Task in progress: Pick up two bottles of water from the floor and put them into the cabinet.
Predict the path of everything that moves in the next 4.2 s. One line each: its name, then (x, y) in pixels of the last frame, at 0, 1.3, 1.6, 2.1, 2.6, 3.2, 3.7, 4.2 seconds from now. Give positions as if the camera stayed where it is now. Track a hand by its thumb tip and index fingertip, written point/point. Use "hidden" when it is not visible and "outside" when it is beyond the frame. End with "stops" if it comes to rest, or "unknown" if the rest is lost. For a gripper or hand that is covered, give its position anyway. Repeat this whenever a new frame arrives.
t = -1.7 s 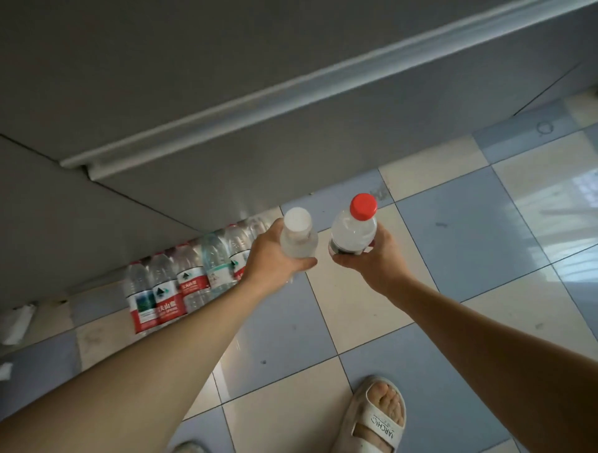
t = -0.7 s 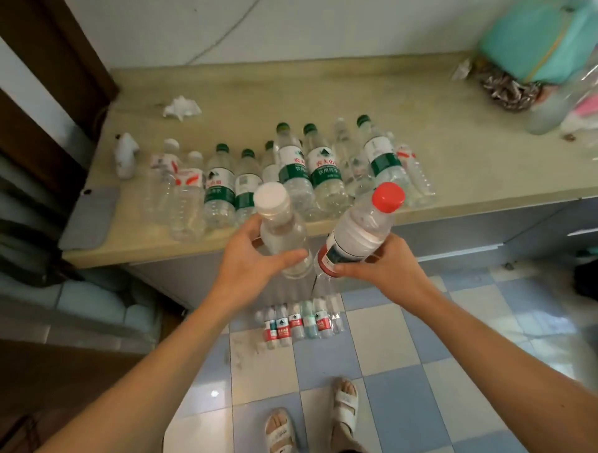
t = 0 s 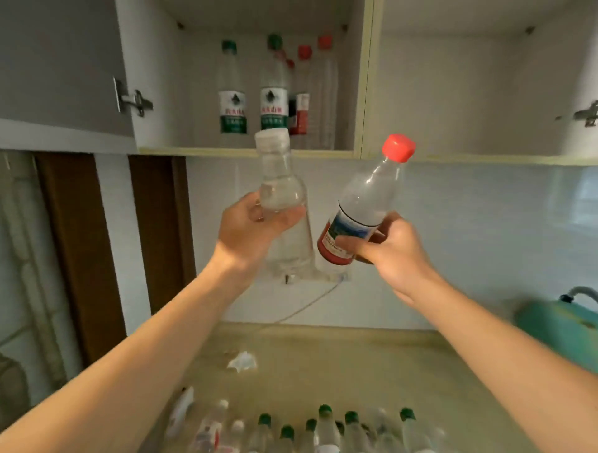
clear white-capped bottle: (285, 210) (216, 70) (240, 78) (245, 78) (226, 74) (207, 80) (188, 89) (205, 99)
red-capped bottle with red label: (362, 211) (326, 95) (329, 96) stops
green-capped bottle with green label: (232, 95) (232, 95) (232, 95) (232, 95) (232, 95) (222, 95) (201, 101) (196, 102)
left hand: (301, 212)/(290, 197) (278, 101)/(267, 91) (295, 105)/(279, 91) (297, 113)/(271, 88) (241, 109)/(207, 72) (234, 129)/(217, 63) (215, 132)/(201, 74) (212, 135)/(200, 80)
right hand: (335, 245)/(354, 219) (304, 97)/(328, 90) (312, 100)/(335, 90) (316, 110)/(342, 89) (272, 109)/(288, 67) (248, 124)/(268, 84) (218, 127)/(237, 93) (225, 132)/(237, 116)

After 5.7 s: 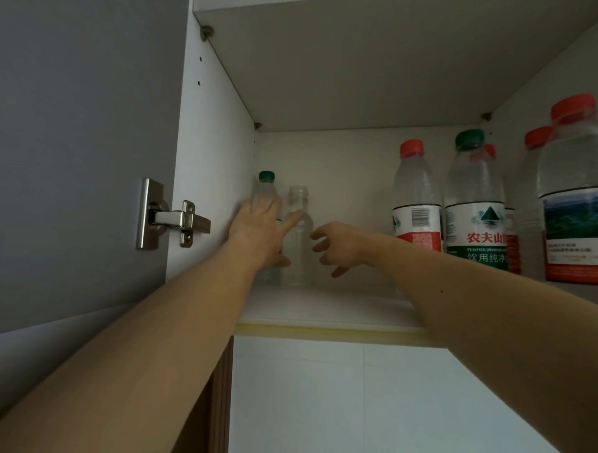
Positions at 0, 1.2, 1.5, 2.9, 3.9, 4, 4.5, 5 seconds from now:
green-capped bottle with green label: (475, 215) (471, 219) (457, 219) (364, 228) (361, 228) (360, 228) (362, 229) (376, 214)
red-capped bottle with red label: (416, 213) (418, 220) (389, 219) (329, 226) (328, 227) (327, 227) (328, 228) (336, 216)
left hand: (291, 258)/(301, 203) (437, 233)/(399, 164) (408, 234)/(377, 159) (333, 265)/(332, 183) (330, 265)/(332, 192) (329, 263)/(332, 192) (327, 262)/(330, 193) (366, 246)/(355, 178)
right hand: (323, 259)/(314, 235) (455, 266)/(489, 183) (446, 271)/(481, 186) (359, 265)/(377, 233) (366, 270)/(353, 192) (365, 270)/(353, 193) (369, 255)/(360, 195) (437, 237)/(420, 181)

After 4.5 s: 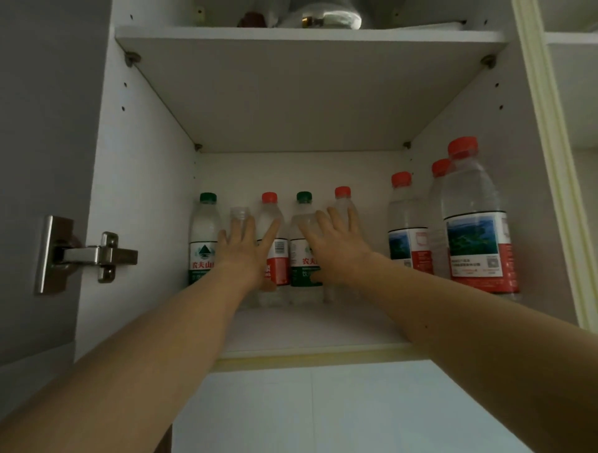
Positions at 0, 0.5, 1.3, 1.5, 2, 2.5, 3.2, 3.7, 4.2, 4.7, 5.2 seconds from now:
red-capped bottle with red label: (477, 229) (477, 229) (482, 228) (483, 228) (483, 227) (479, 227) (387, 235) (278, 240) stops
green-capped bottle with green label: (305, 248) (312, 237) stops
red-capped bottle with red label: (345, 243) (345, 243) (351, 245) (348, 246) (342, 247) (370, 235) stops
red-capped bottle with red label: (408, 234) (408, 234) (408, 234) (408, 234) (408, 234) (408, 234) (408, 234) (408, 234) (408, 234) (407, 237) (381, 241)
red-capped bottle without label: (438, 219) (438, 219) (438, 219) (438, 219) (438, 219) (438, 219) (477, 232) (482, 229) (495, 230) (480, 230) (444, 236)
left hand: (273, 283)/(274, 215) (308, 265)/(296, 200) (371, 260)/(369, 219) (363, 270)/(360, 222) (351, 283)/(354, 236) (392, 199)/(375, 188) (415, 233)/(380, 203) (305, 245)/(246, 203) (427, 216)/(363, 176) (420, 251)/(395, 224) (389, 258)/(367, 188)
right hand: (312, 274)/(302, 216) (365, 257)/(348, 206) (452, 274)/(487, 208) (453, 274)/(489, 207) (455, 275)/(485, 209) (452, 274)/(499, 206) (456, 274)/(475, 223) (447, 285)/(460, 233) (447, 282)/(467, 226) (427, 274)/(463, 219) (435, 293)/(427, 209)

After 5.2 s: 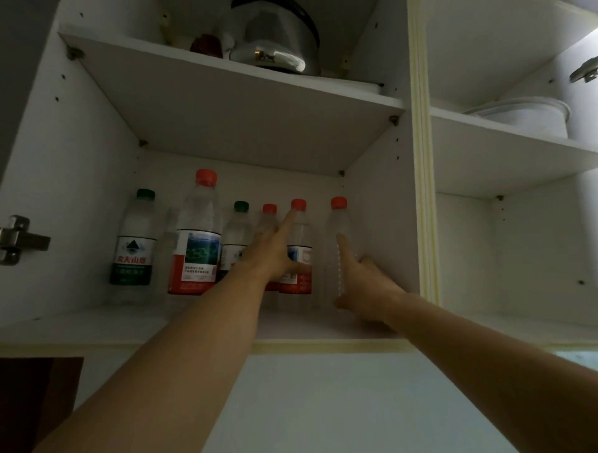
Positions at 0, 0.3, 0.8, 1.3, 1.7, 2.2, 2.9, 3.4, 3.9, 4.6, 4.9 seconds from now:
red-capped bottle without label: (339, 254) (330, 253) (332, 258) (332, 257) (335, 257) (327, 259) (330, 256) (330, 256) hidden hidden hidden
left hand: (307, 269)/(295, 206) (298, 285)/(301, 212) (301, 283)/(300, 221) (299, 280)/(307, 225) (302, 281)/(309, 221) (295, 278)/(305, 223) (316, 240)/(315, 208) (213, 315)/(214, 294) outside unknown
right hand: (334, 302)/(338, 231) (338, 303)/(318, 225) (329, 298)/(322, 222) (328, 291)/(327, 233) (329, 280)/(330, 230) (323, 289)/(325, 235) (321, 267)/(318, 246) (286, 293)/(286, 283) outside unknown

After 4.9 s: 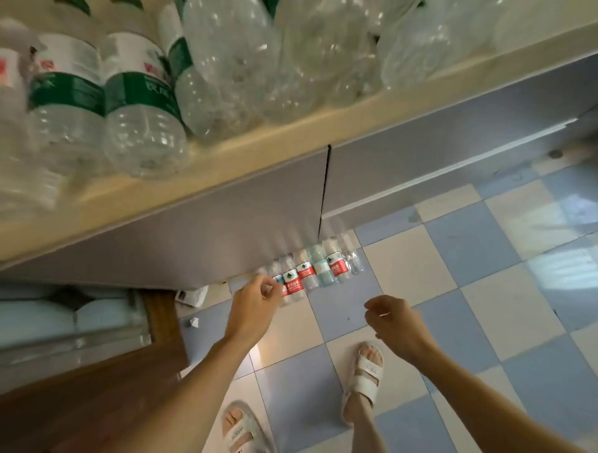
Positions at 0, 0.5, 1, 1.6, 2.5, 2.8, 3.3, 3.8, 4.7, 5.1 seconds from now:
red-capped bottle with red label: (278, 282) (278, 282) (275, 284) (276, 310) (268, 304) (269, 310) (269, 310) (269, 311) (91, 333) hidden
red-capped bottle with red label: (292, 278) (292, 278) (288, 278) (290, 304) (290, 297) (291, 301) (294, 299) (299, 297) (211, 300) hidden
left hand: (281, 281)/(279, 289) (272, 296)/(267, 298) (282, 288)/(266, 278) (282, 310)/(272, 305) (278, 304)/(263, 293) (281, 311)/(266, 301) (282, 314)/(267, 301) (283, 314)/(269, 303) (181, 325)/(137, 301) unknown
right hand: (369, 311)/(364, 303) (302, 302)/(300, 297) (293, 300)/(291, 278) (294, 307)/(294, 290) (286, 302)/(294, 284) (286, 306)/(294, 292) (289, 312)/(293, 289) (294, 310)/(298, 293) (206, 339)/(213, 275) unknown

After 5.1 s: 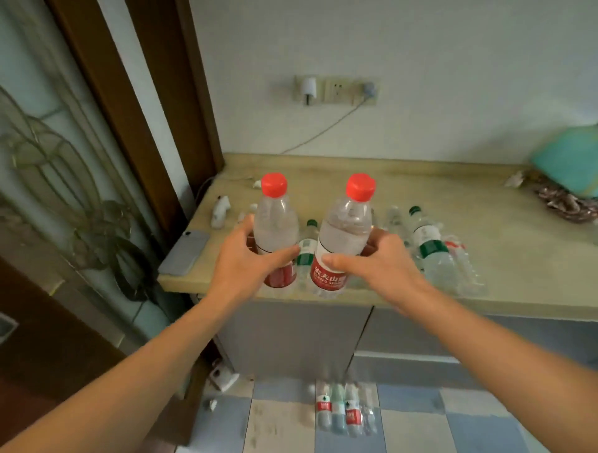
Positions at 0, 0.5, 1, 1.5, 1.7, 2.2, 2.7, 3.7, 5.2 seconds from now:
red-capped bottle with red label: (277, 234) outside outside outside outside outside outside hidden hidden
red-capped bottle with red label: (342, 237) outside outside outside outside outside outside hidden hidden
left hand: (298, 249)/(279, 222) outside outside outside outside outside outside (376, 248)/(355, 271) (326, 415)/(319, 397)
right hand: (326, 260)/(333, 237) outside outside outside outside outside outside (429, 281)/(444, 313) (336, 415)/(342, 408)

